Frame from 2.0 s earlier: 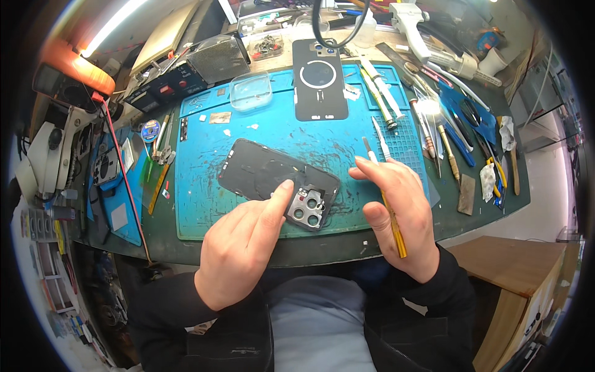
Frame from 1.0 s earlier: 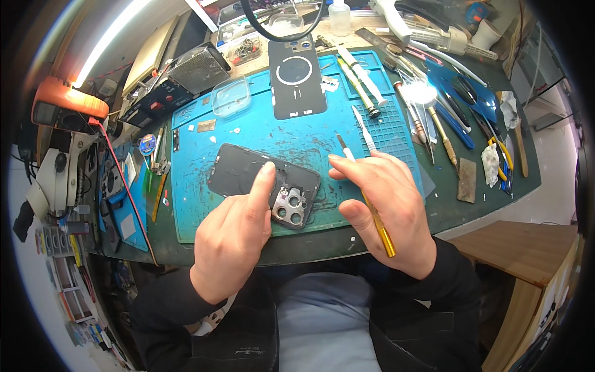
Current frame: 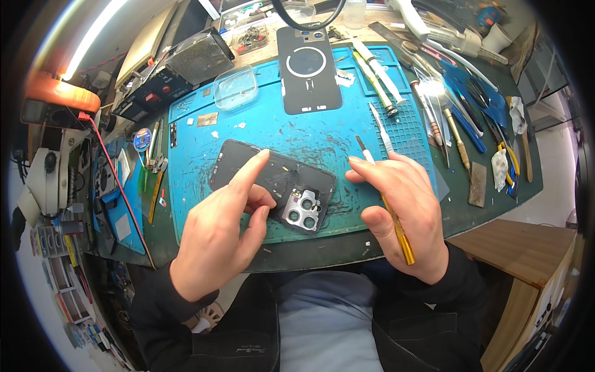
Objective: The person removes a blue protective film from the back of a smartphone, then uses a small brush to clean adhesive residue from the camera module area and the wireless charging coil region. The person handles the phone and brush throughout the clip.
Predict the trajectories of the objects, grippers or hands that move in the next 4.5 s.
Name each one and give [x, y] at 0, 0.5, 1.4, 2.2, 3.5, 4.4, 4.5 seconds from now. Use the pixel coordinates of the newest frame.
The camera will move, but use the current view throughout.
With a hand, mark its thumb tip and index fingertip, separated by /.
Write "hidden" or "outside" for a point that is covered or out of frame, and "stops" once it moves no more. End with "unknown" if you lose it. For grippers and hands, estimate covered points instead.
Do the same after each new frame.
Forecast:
gold-handled scraper knife: [387, 200] [387, 201] [386, 201] [360, 203] [337, 199] hidden hidden
left hand: [261, 214]/[266, 151] [271, 213]/[265, 147] [268, 206]/[266, 151] [276, 206]/[268, 144] [271, 212]/[257, 146] [265, 207]/[259, 149] [265, 208]/[259, 150]
right hand: [351, 217]/[355, 165] [353, 218]/[357, 164] [352, 222]/[358, 168] [320, 242]/[334, 167] [312, 225]/[317, 164] unknown

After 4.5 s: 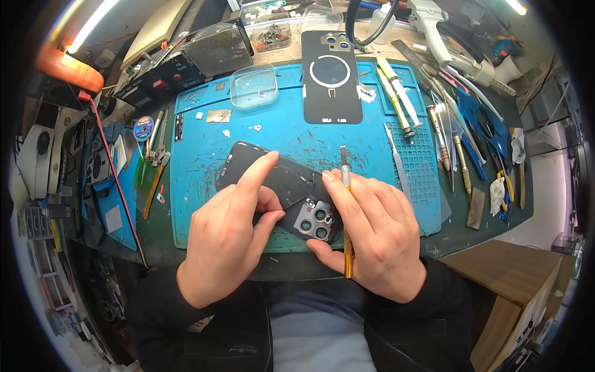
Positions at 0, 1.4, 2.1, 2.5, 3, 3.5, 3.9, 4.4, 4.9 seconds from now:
left hand: [272, 215]/[276, 156] [266, 197]/[280, 146] [274, 220]/[266, 160] [262, 206]/[270, 149] [261, 200]/[272, 146] [262, 197]/[270, 142] [262, 197]/[267, 139] [263, 192]/[269, 142] [272, 206]/[278, 150]

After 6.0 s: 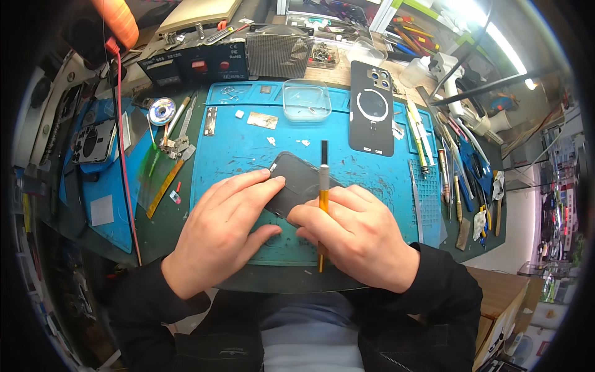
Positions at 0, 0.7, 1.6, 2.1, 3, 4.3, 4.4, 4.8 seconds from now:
gold-handled scraper knife: [324, 204] [338, 192] [342, 183] [319, 179] [337, 175] [349, 164] [347, 168] [336, 163]
black charging coil film: [299, 195] [296, 201] [301, 197] [292, 201] [300, 193] [316, 191] [318, 190] [313, 185]
left hand: [267, 230]/[281, 182] [269, 234]/[283, 201] [267, 232]/[279, 201] [261, 236]/[271, 207] [257, 234]/[273, 209] [264, 236]/[289, 211] stops
right hand: [311, 232]/[298, 217] [313, 215]/[306, 202] [313, 207]/[306, 182] [299, 214]/[285, 188] [307, 195]/[301, 170] [330, 186]/[317, 158] [326, 188]/[313, 159] [310, 186]/[308, 161]

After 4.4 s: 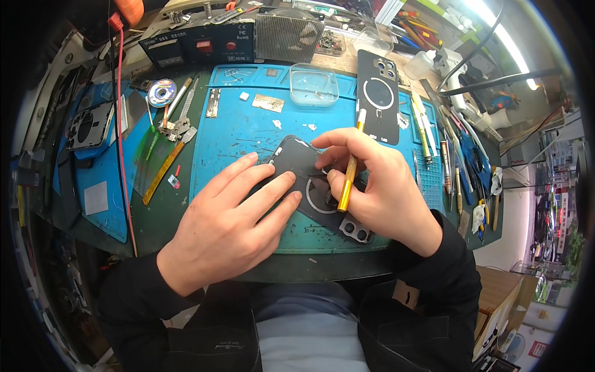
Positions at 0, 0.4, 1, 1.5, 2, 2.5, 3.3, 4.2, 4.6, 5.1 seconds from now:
black phone back panel with exposed silver camera bracket: [318, 188] [318, 188] [318, 187] [319, 187] [326, 190] [307, 203] [316, 213] stops
gold-handled scraper knife: [354, 153] [343, 149] [364, 155] [372, 166] [398, 189] [379, 227] [368, 203] [367, 204] [366, 204] [371, 208]
black charging coil film: [324, 176] [319, 170] [326, 184] [331, 185] [344, 190] [304, 194] [316, 206] [315, 213] stops
left hand: [267, 222]/[295, 196] [268, 219]/[293, 194] [259, 225]/[292, 196] [258, 225]/[291, 196] [282, 221]/[292, 185] [309, 209]/[298, 188] [310, 210]/[317, 200] [304, 219]/[313, 211] [304, 220]/[316, 209] [310, 219]/[317, 210]
right hand: [332, 174]/[321, 144] [316, 171]/[314, 146] [333, 173]/[333, 150] [342, 182]/[344, 168] [377, 194]/[377, 180] [356, 247]/[353, 233] [360, 222]/[356, 212] [356, 220]/[355, 214] [355, 221]/[356, 215] [348, 231]/[353, 199]

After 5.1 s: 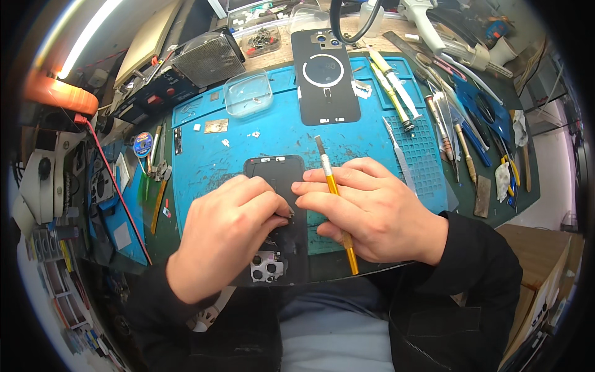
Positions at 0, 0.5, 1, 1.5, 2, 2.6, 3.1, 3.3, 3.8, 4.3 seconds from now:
black phone back panel with exposed silver camera bracket: [277, 220] [294, 217] [295, 213] [292, 214] [294, 221] stops
gold-handled scraper knife: [337, 203] [438, 198] [468, 174] [438, 235] [360, 258] [352, 262] [351, 261] [350, 263] [356, 266] [357, 264]
black charging coil film: [284, 217] [286, 215] [289, 214] [291, 213] [296, 218] stops
left hand: [279, 224]/[279, 215] [275, 237]/[289, 231] [282, 228]/[295, 218] [277, 226]/[289, 221] [279, 232]/[289, 226] [280, 235]/[289, 227] [280, 235]/[289, 228] [280, 235]/[289, 227] [281, 235]/[289, 228] [284, 230]/[293, 222]
right hand: [319, 231]/[305, 198] [420, 202]/[423, 171] [468, 178]/[469, 165] [426, 226]/[427, 213] [368, 277]/[346, 254] [361, 273]/[341, 257] stops

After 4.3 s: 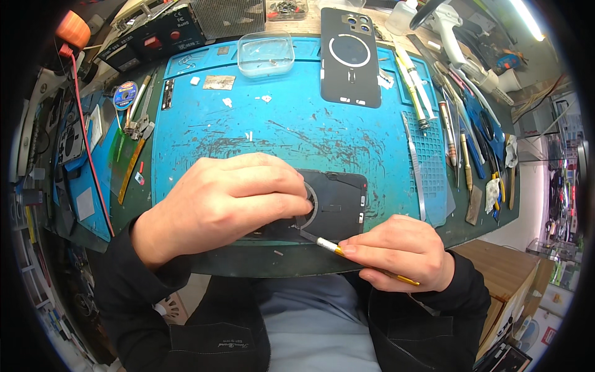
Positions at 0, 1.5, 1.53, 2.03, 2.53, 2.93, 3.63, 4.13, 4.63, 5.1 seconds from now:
gold-handled scraper knife: [358, 258] [383, 228] [383, 228] [385, 230] [385, 231] [385, 231] [355, 254] [353, 253] [366, 224] [346, 230]
black charging coil film: [303, 200] [291, 194] [291, 194] [290, 194] [290, 194] [288, 193] [297, 197] [297, 194] [299, 191] [294, 188]
left hand: [281, 212]/[296, 204] [266, 224]/[281, 215] [265, 224]/[282, 216] [264, 220]/[291, 217] [259, 215]/[287, 195] [253, 215]/[281, 189] [265, 216]/[284, 181] [272, 208]/[287, 162] [291, 204]/[286, 196] [279, 200]/[279, 192]
right hand: [360, 269]/[348, 249] [353, 260]/[373, 210] [353, 260]/[373, 210] [354, 265]/[376, 210] [356, 271]/[374, 209] [358, 276]/[373, 209] [348, 266]/[353, 246] [353, 257]/[350, 244] [331, 280]/[347, 240] [317, 275]/[336, 245]

